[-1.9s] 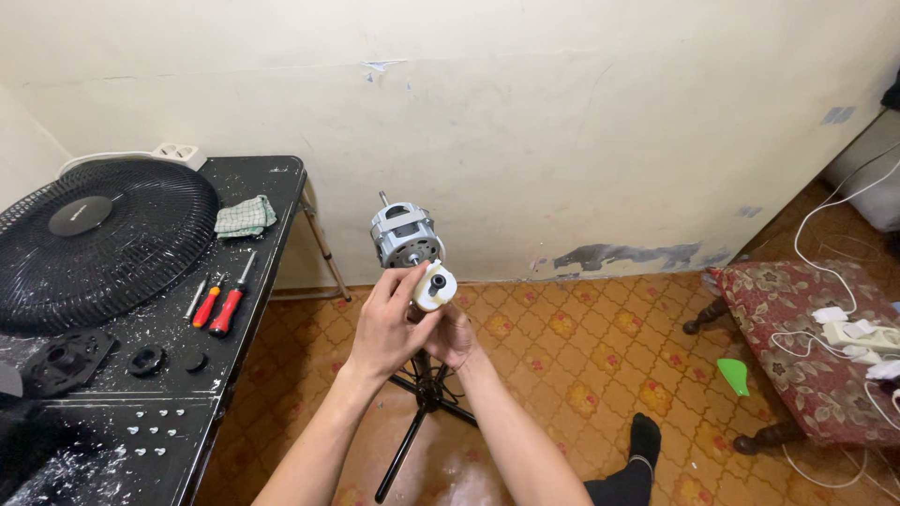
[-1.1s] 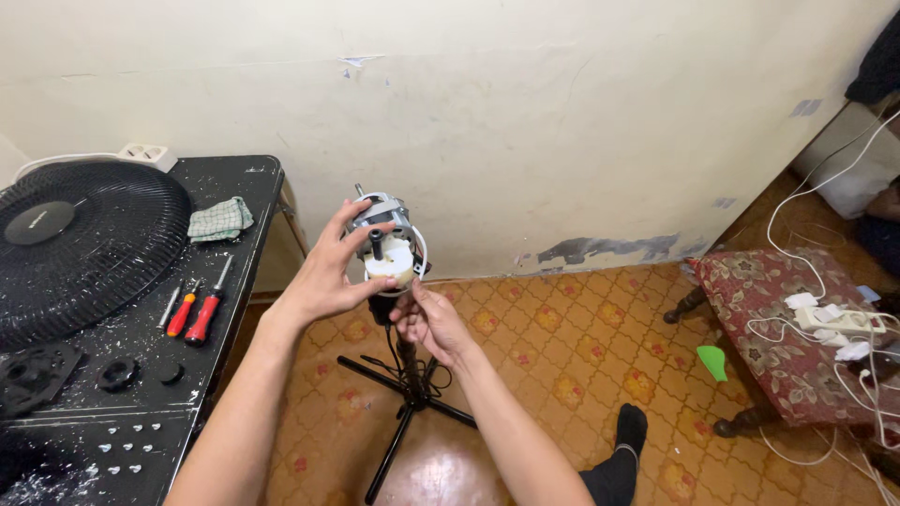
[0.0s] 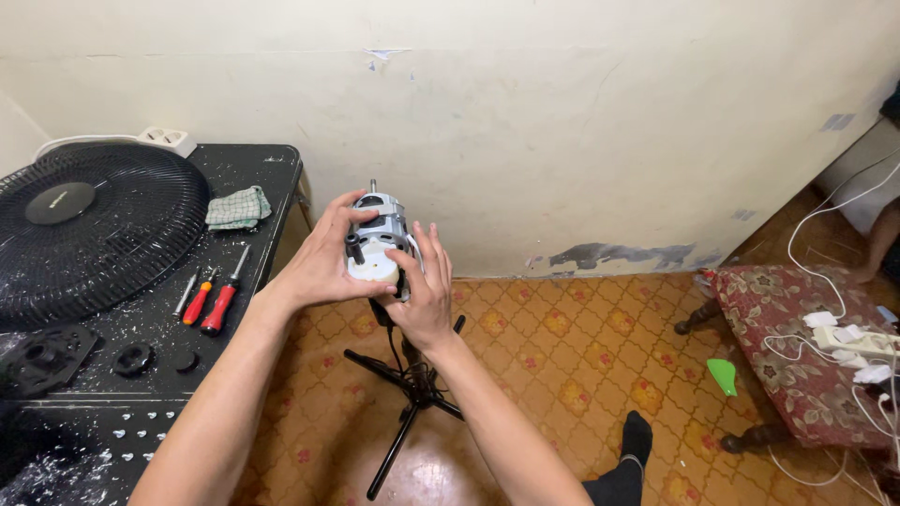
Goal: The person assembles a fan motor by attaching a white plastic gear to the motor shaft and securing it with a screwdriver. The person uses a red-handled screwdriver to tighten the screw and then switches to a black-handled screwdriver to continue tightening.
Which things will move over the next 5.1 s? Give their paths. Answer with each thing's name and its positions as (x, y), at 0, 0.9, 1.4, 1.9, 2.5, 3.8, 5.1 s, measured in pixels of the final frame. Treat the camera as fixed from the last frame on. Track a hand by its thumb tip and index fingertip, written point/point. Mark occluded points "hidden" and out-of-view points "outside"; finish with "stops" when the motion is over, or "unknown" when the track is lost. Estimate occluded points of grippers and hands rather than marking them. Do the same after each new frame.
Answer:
white plastic gearbox: (370, 261) (396, 266) (391, 265) (397, 256) (396, 254) (390, 261) (392, 253)
silver fan motor on stand: (377, 224) (404, 226) (404, 227) (405, 220) (388, 216) (395, 219) (398, 210)
left hand: (389, 290)/(371, 209) (407, 298)/(417, 219) (403, 295)/(413, 218) (412, 287)/(415, 208) (416, 279)/(397, 207) (406, 319)/(344, 222) (410, 289)/(400, 286)
right hand: (373, 284)/(391, 252) (429, 241)/(424, 210) (443, 259)/(444, 235) (423, 301)/(440, 269) (386, 312)/(392, 295) (391, 249)/(384, 191) (394, 239)/(388, 185)

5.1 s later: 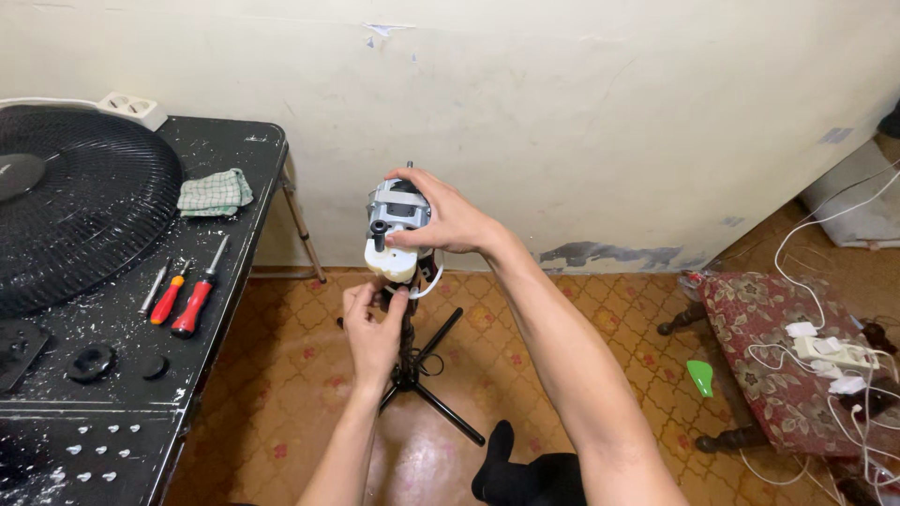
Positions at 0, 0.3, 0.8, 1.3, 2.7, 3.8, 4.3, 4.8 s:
small silver screw: (60, 474) (60, 474) (60, 474) (60, 474) (60, 474) (60, 474) (60, 474) (35, 485)
left hand: (405, 294)/(394, 289) (414, 282)/(408, 272) (410, 280)/(410, 273) (411, 271)/(417, 287) (407, 280)/(375, 187) (68, 405)/(66, 386) (43, 496)/(39, 475) (41, 486)/(40, 478)

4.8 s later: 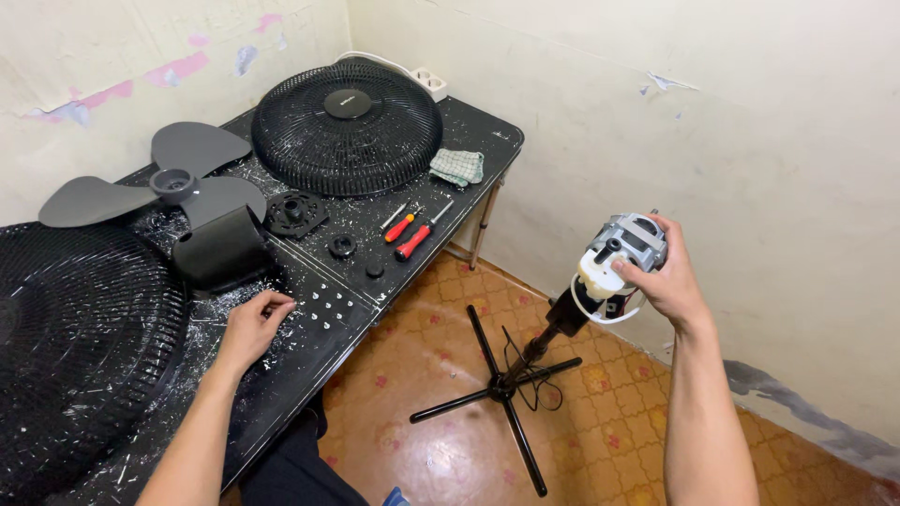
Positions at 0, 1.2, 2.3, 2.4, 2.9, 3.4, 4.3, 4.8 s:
white plastic gearbox: (600, 273) (589, 276) (590, 285) stops
small silver screw: (295, 304) (546, 280) hidden hidden hidden hidden hidden hidden
left hand: (290, 306)/(290, 301) (534, 282)/(538, 272) (604, 271)/(611, 267) (603, 272)/(613, 265) (604, 268)/(606, 263) (598, 266)/(603, 251) (602, 280)/(590, 251) (609, 274)/(592, 254)

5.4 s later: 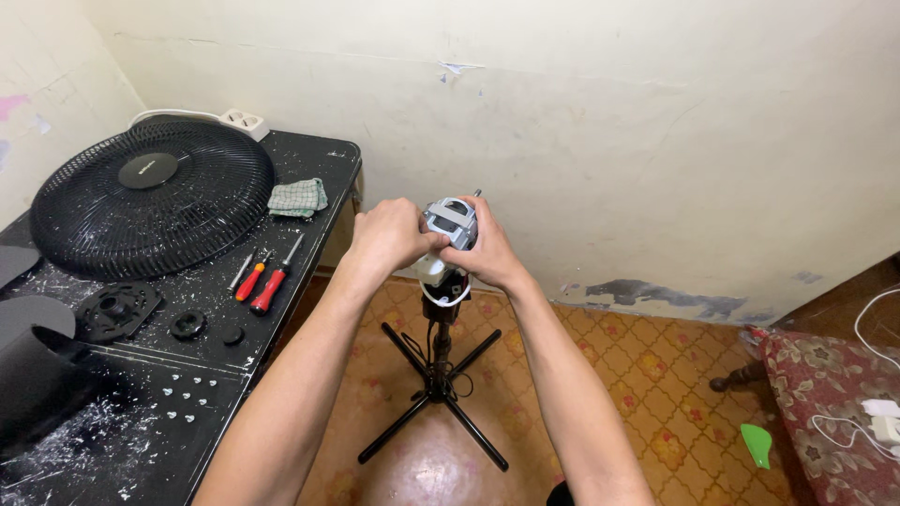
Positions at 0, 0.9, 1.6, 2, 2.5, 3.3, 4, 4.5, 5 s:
red and orange screwdriver: (250, 281) (250, 281) (250, 281) (250, 281) (242, 268) (358, 304) (392, 288) stops
left hand: (445, 244)/(421, 242) (394, 208)/(383, 200) (222, 267)/(222, 261) (223, 282)/(226, 280) (247, 276)/(232, 278) (370, 306)/(366, 290) (401, 282)/(400, 281) (404, 279)/(404, 277) (408, 278)/(404, 274)

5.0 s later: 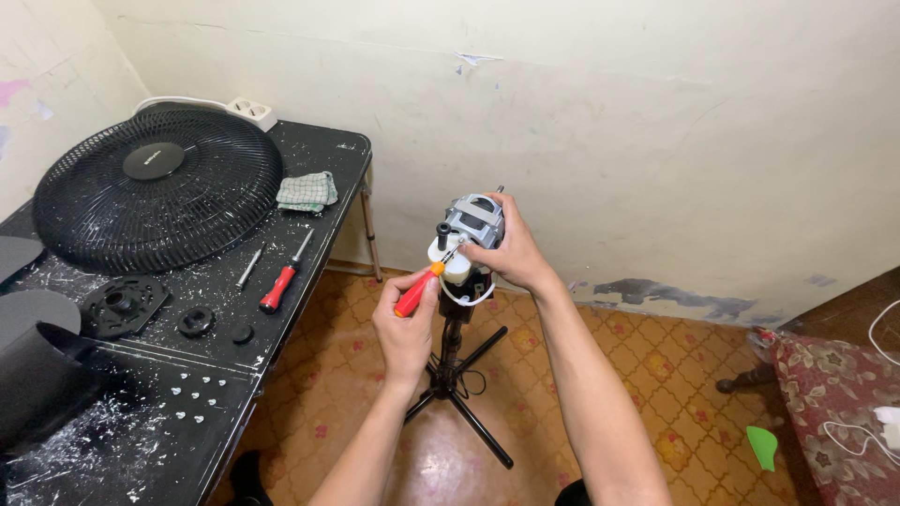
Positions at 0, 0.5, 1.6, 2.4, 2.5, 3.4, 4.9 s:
red and orange screwdriver: (419, 288) (423, 277) (429, 275) (426, 271) (425, 270) (435, 262) (425, 268)
left hand: (432, 281)/(427, 276) (418, 264)/(425, 294) (436, 279)/(426, 276) (431, 271)/(420, 261) (434, 268)/(420, 250) (440, 268)/(426, 256) (423, 271)/(411, 273)

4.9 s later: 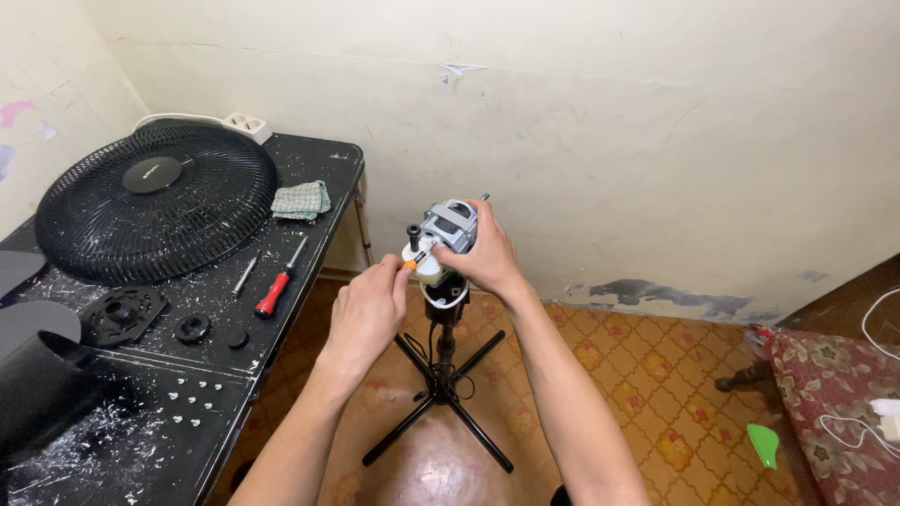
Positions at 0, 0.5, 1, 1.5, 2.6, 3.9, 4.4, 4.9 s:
left hand: (406, 272)/(395, 275) (410, 268)/(399, 283) (403, 268)/(398, 276) (414, 271)/(401, 271) (409, 262)/(399, 270) (423, 266)/(403, 282) (414, 270)/(415, 297) (423, 266)/(410, 286)

